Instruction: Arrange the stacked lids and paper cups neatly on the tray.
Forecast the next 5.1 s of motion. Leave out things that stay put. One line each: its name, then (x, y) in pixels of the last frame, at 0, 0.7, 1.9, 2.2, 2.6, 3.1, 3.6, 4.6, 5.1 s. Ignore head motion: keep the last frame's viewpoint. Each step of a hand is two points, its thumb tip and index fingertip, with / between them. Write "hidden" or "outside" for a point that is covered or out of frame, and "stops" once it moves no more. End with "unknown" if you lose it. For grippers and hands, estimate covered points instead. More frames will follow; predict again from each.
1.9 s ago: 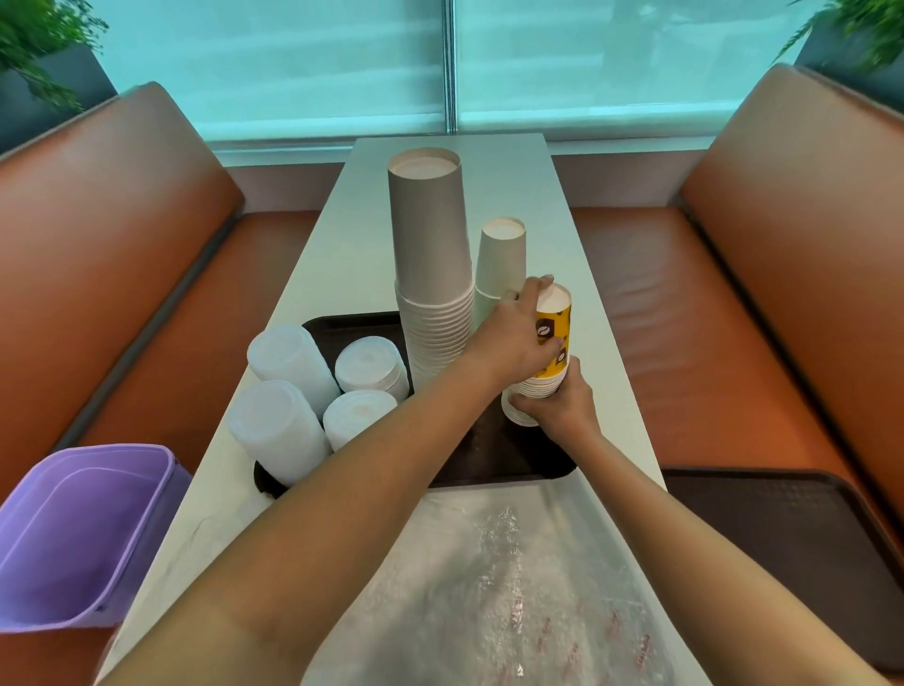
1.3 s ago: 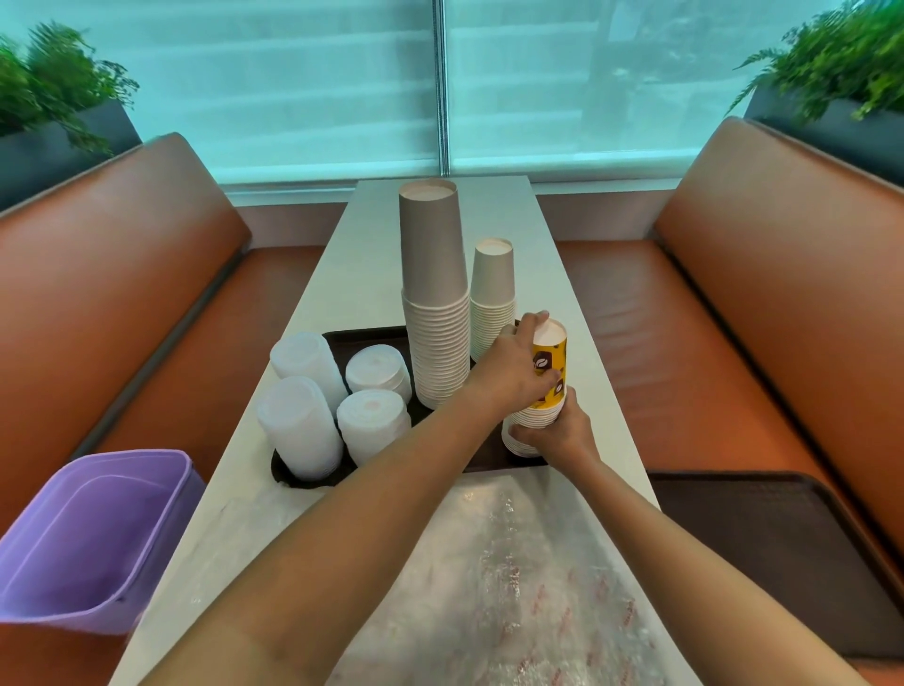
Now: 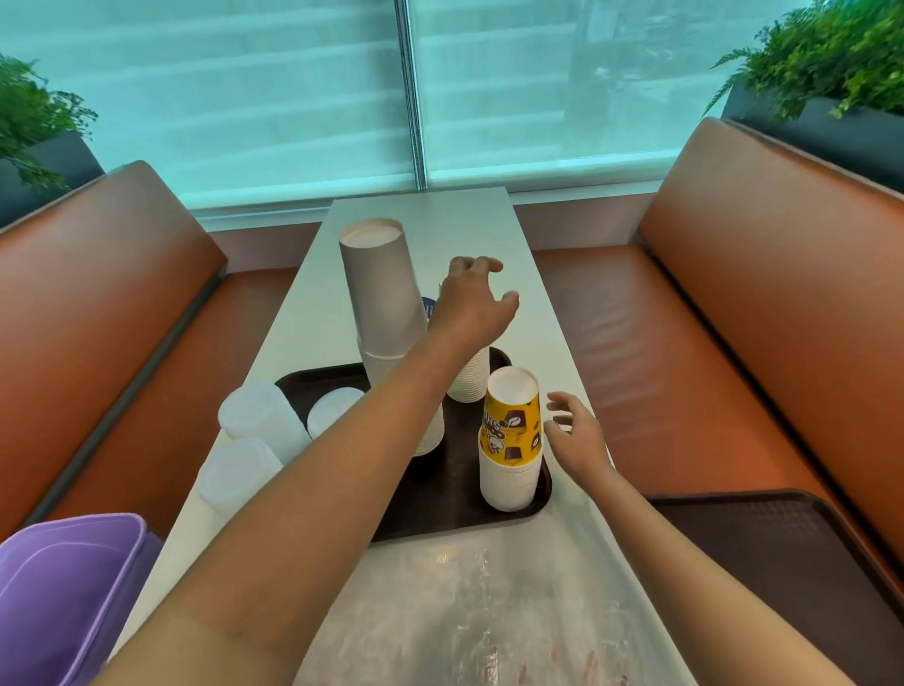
short white paper cup stack: (470, 371) (481, 330) (497, 354) (497, 359) (497, 359) (498, 362) (499, 361) (480, 373) (480, 373)
left hand: (514, 288)/(497, 260) (480, 299)/(464, 266) (508, 311)/(497, 292) (501, 310)/(496, 300) (492, 320)/(487, 302) (490, 326)/(481, 320) (494, 325)/(482, 320) (396, 288)/(402, 263) (379, 289)/(324, 215)
right hand: (549, 422)/(548, 396) (461, 379)/(484, 329) (486, 398)/(496, 359) (493, 409)/(494, 370) (497, 416)/(493, 372) (502, 425)/(492, 378) (501, 423)/(495, 380) (463, 312)/(466, 272) (402, 399)/(450, 344)

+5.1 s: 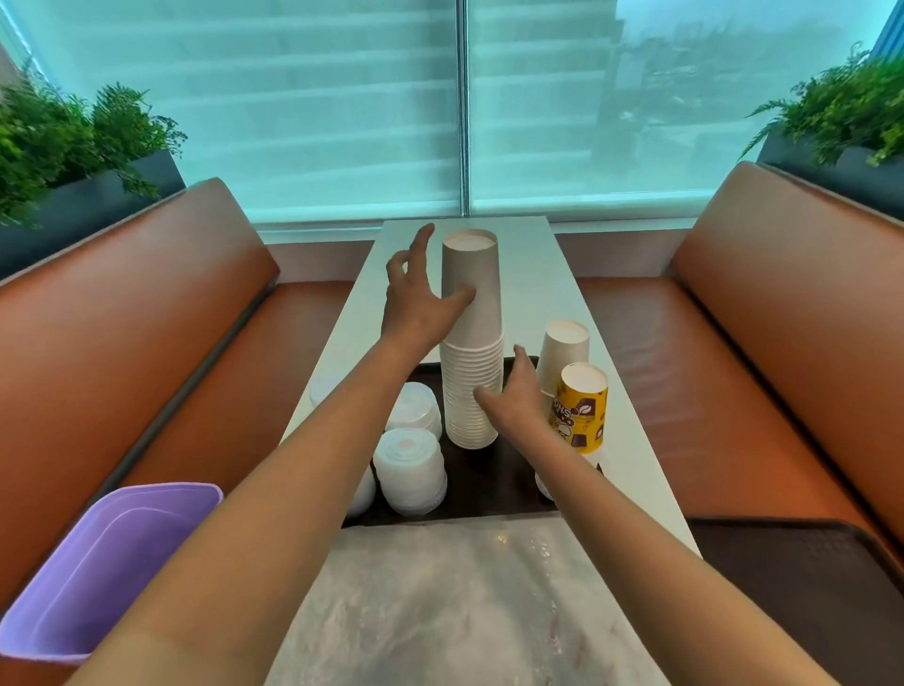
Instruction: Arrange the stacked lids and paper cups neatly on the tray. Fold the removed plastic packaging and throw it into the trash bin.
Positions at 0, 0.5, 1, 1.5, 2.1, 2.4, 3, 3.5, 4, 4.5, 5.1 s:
tall stack of large paper cups: (472, 341) (472, 335) (475, 341) (490, 370) (489, 371) (491, 371) (510, 372) stops
small clear plastic wrapper: hidden hidden hidden hidden hidden hidden hidden hidden (514, 597) (477, 611) (461, 605)
left hand: (474, 287)/(432, 224) (495, 276)/(462, 239) (499, 286)/(463, 250) (518, 312)/(478, 263) (513, 417)/(444, 361) (518, 424)/(458, 372) (536, 426)/(476, 373) (501, 453)/(476, 422) (490, 569)/(496, 545) outside/(490, 628) (392, 638)/(430, 624)
right hand: (476, 389)/(518, 344) (453, 420)/(510, 378) (449, 431)/(498, 386) (459, 461)/(511, 413) (500, 495)/(516, 463) (542, 489)/(566, 474) (548, 477)/(594, 443) (573, 484)/(595, 469) (528, 571)/(530, 548) (507, 622)/(509, 619) (535, 628)/(524, 556)

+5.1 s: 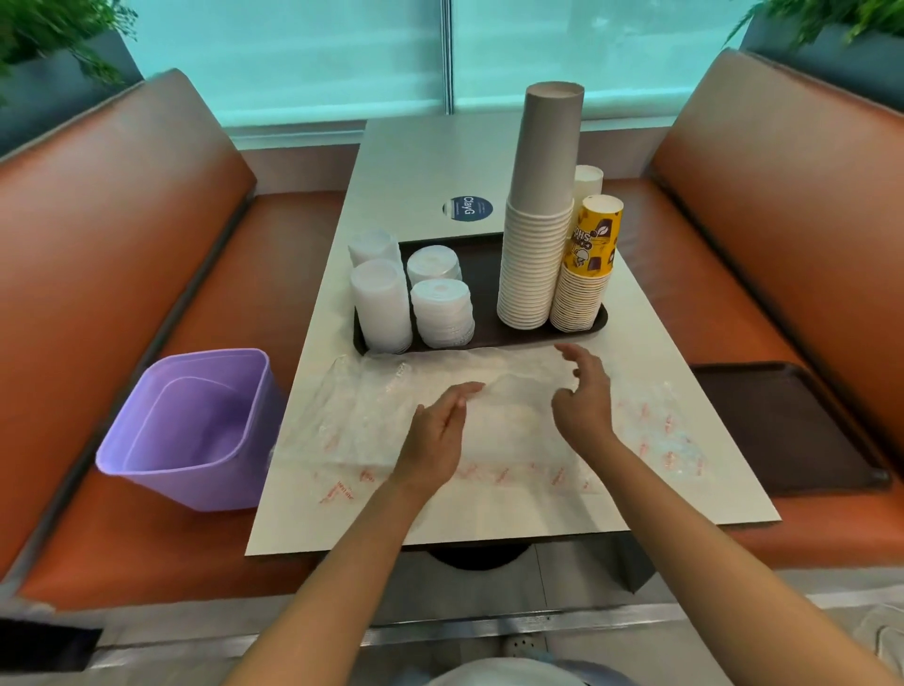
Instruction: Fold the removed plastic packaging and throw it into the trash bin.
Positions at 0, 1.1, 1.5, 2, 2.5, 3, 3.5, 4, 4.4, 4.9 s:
small clear plastic wrapper: (506, 389) (454, 394) (461, 468) (470, 431) (466, 420) (465, 414) (475, 415) (466, 413) (463, 421) (462, 420)
left hand: (462, 398)/(493, 383) (411, 395)/(439, 379) (433, 456)/(440, 454) (427, 435)/(435, 412) (427, 409)/(425, 402) (430, 425)/(430, 401) (462, 432)/(451, 386) (463, 434)/(439, 382) (430, 449)/(458, 430) (440, 403)/(452, 396)
right hand: (565, 398)/(555, 349) (474, 421)/(472, 415) (482, 455)/(472, 459) (507, 423)/(516, 402) (513, 434)/(489, 392) (505, 437)/(506, 393) (503, 432)/(519, 387) (478, 420)/(498, 383) (477, 421)/(495, 384) (479, 438)/(480, 411)

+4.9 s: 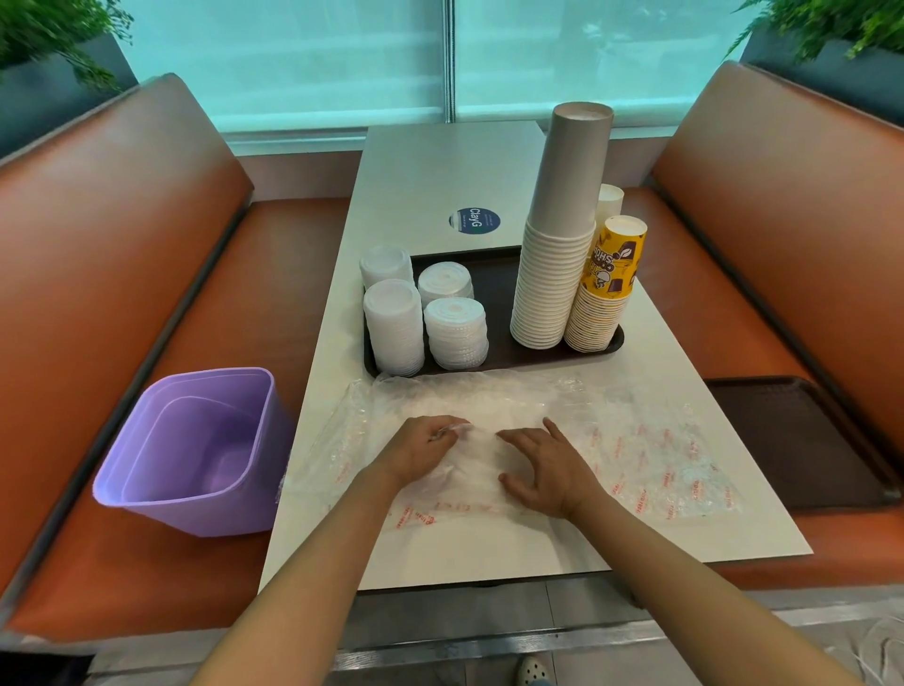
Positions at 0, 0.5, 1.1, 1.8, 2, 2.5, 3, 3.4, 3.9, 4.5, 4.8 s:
small clear plastic wrapper: (480, 447) (491, 427) (487, 419) (492, 388) (477, 352) (500, 398) (491, 391) (522, 407) (497, 428) (322, 439) (215, 430)
left hand: (459, 431)/(471, 422) (451, 413)/(457, 418) (449, 404)/(448, 395) (462, 376)/(464, 375) (458, 356)/(466, 354) (499, 425)/(511, 409) (477, 390)/(473, 391) (504, 404)/(491, 383) (470, 426)/(492, 415) (299, 457)/(303, 422) (166, 453)/(184, 429)
right hand: (501, 468)/(500, 438) (532, 406)/(534, 424) (532, 408)/(535, 388) (531, 382)/(535, 376) (522, 366)/(498, 397) (497, 397)/(481, 387) (502, 399)/(478, 398) (533, 403)/(525, 381) (514, 419)/(499, 412) (332, 446)/(308, 415) (217, 435)/(236, 404)

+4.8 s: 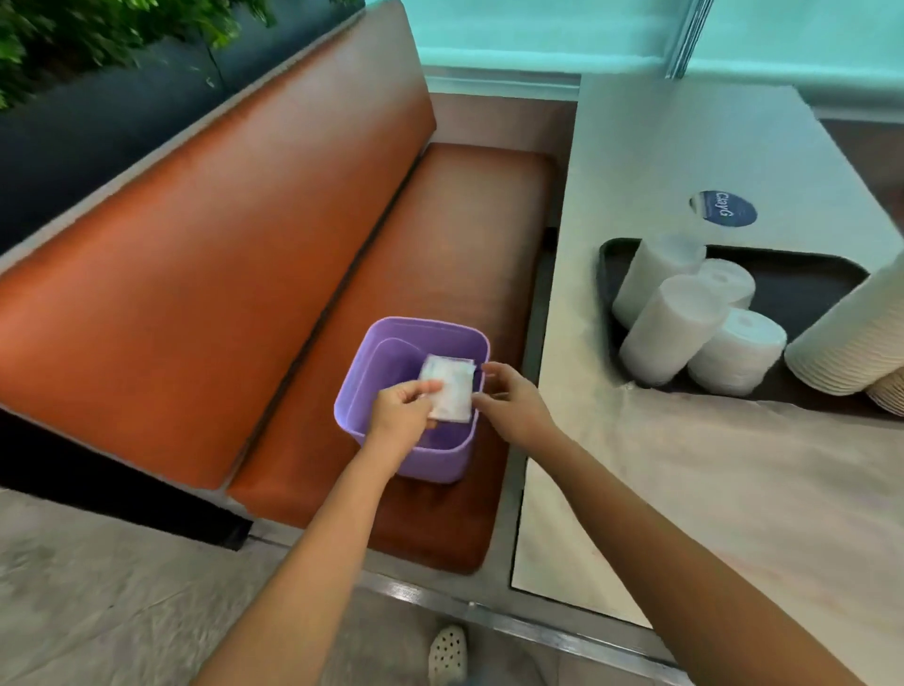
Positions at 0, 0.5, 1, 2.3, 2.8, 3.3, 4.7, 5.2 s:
small clear plastic wrapper: (448, 388) (405, 368) (405, 402) (448, 435) stops
large translucent plastic bag: (756, 488) (756, 488) (756, 488) (753, 471) (780, 485) (811, 456) (783, 430) (768, 464)
left hand: (418, 401)/(430, 381) (408, 391)/(416, 391) (422, 399)/(421, 407) (850, 580)/(824, 493) (820, 497)/(814, 500) (872, 459)/(864, 460) (797, 413)/(856, 416) (755, 415)/(798, 413)
right hand: (463, 397)/(475, 368) (458, 418)/(469, 400) (455, 409)/(477, 385) (881, 519)/(861, 514) (888, 494)/(854, 477) (895, 439)/outside (887, 415)/outside outside

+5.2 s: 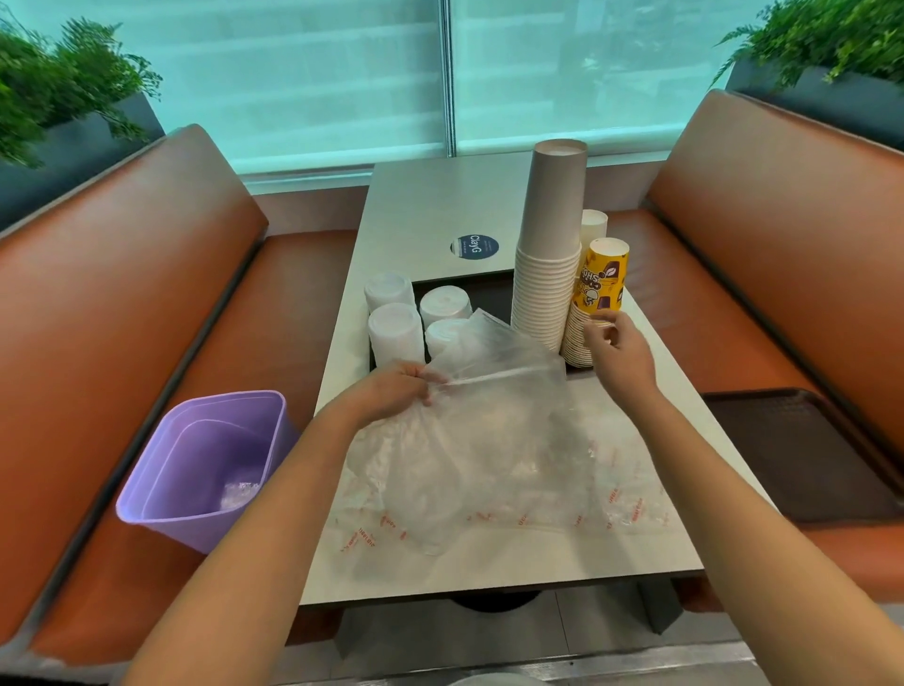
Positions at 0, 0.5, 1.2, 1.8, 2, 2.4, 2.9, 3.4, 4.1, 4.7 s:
large translucent plastic bag: (477, 431) (487, 430) (511, 377) (493, 399) (492, 426) (496, 407) (504, 413) (487, 341) (496, 317) (495, 456)
left hand: (424, 395)/(457, 385) (422, 391)/(427, 370) (453, 345)/(477, 353) (455, 367)/(473, 353) (465, 379)/(493, 369) (423, 364)/(424, 368) (500, 351)/(498, 335) (458, 284)/(466, 283) (446, 306)/(449, 301) (459, 484)/(466, 485)
right hand: (569, 325)/(575, 311) (532, 384)/(526, 373) (517, 328)/(500, 318) (536, 311)/(550, 278) (504, 311)/(499, 299) (578, 289)/(577, 304) (519, 295)/(517, 299) (584, 334)/(514, 319) (566, 311)/(541, 307) (533, 470)/(529, 479)

